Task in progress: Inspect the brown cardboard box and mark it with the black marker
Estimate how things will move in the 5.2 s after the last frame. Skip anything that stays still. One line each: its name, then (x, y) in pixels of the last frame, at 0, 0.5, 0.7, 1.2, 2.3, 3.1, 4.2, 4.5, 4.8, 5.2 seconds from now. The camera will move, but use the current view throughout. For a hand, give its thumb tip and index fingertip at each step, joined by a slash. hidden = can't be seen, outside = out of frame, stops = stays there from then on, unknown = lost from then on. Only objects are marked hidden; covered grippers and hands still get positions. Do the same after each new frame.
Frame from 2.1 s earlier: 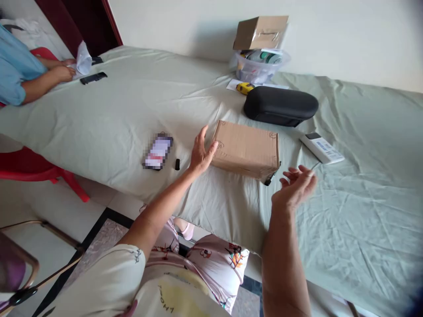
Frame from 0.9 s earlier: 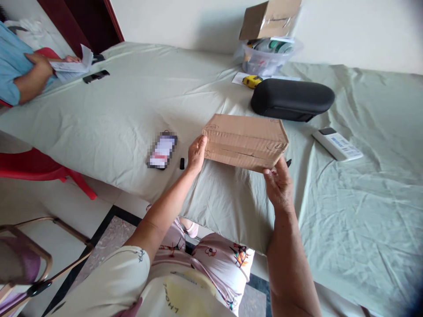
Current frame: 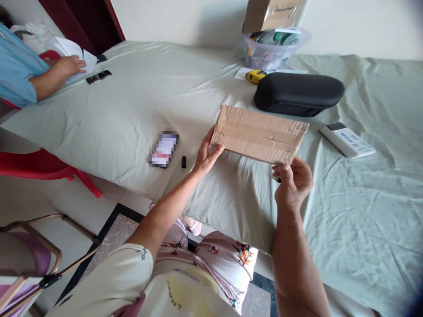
brown cardboard box with scribbles: (260, 135) (264, 144) (265, 145) (255, 143) (257, 138) (253, 143) (252, 140) (256, 142) (252, 141) (247, 135)
left hand: (222, 146)/(216, 126) (241, 160)/(217, 134) (247, 161)/(215, 136) (223, 144)/(215, 134) (241, 161)/(212, 134) (216, 144)/(217, 138) (232, 155)/(210, 130) (243, 161)/(212, 134) (238, 158)/(210, 131) (220, 145)/(199, 126)
right hand: (283, 162)/(282, 157) (259, 169)/(295, 162) (258, 168)/(294, 164) (289, 164)/(287, 160) (245, 166)/(278, 154) unknown

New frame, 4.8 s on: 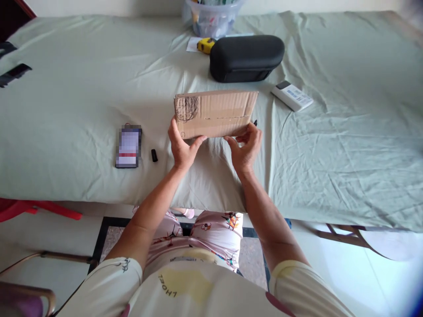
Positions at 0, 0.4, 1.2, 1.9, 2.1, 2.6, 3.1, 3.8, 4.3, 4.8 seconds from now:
brown cardboard box with scribbles: (215, 114) (207, 110) (197, 113) (218, 88) (210, 93) (210, 105) (212, 103) (214, 103) (212, 102) (213, 106)
left hand: (206, 135)/(171, 115) (184, 127)/(158, 112) (169, 129)/(142, 105) (211, 144)/(195, 116) (206, 143)/(188, 114) (196, 132)/(190, 117) (190, 143)/(191, 141) (204, 144)/(194, 139) (195, 144)/(194, 141) (194, 146)/(191, 143)
right hand: (223, 136)/(240, 122) (236, 136)/(239, 130) (219, 148)/(235, 130) (238, 133)/(238, 135) (237, 133)/(234, 137) (225, 134)/(225, 136) (220, 146)/(221, 145) (212, 142)/(224, 142) (221, 144)/(223, 146) (216, 144)/(221, 151)

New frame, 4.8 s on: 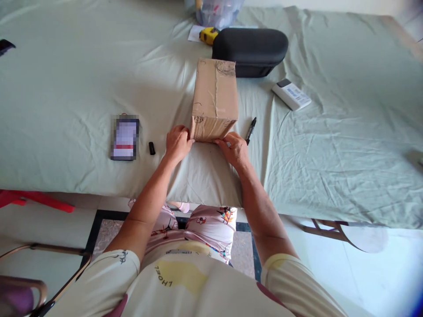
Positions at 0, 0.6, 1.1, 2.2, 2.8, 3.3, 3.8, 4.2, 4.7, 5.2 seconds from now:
left hand: (193, 140)/(190, 137) (198, 122)/(204, 110) (198, 124)/(202, 111) (196, 127)/(198, 108) (195, 126)/(197, 109) (196, 126)/(196, 108) (200, 121)/(199, 109) (200, 121)/(200, 110) (198, 124)/(199, 107) (198, 124)/(198, 109)

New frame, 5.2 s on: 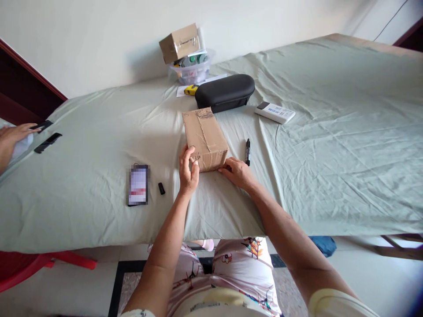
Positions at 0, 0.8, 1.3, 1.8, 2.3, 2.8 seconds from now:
black marker: (248, 152) (248, 152) (245, 151) (239, 160) (201, 180) (217, 173)
left hand: (195, 161)/(192, 149) (196, 162)/(192, 149) (196, 157)/(195, 148) (200, 161)/(195, 147) stops
right hand: (220, 169)/(224, 171) (237, 158)/(231, 156) (247, 156)/(241, 152) (238, 164)/(239, 156) (210, 181)/(206, 178) (219, 178)/(214, 170)

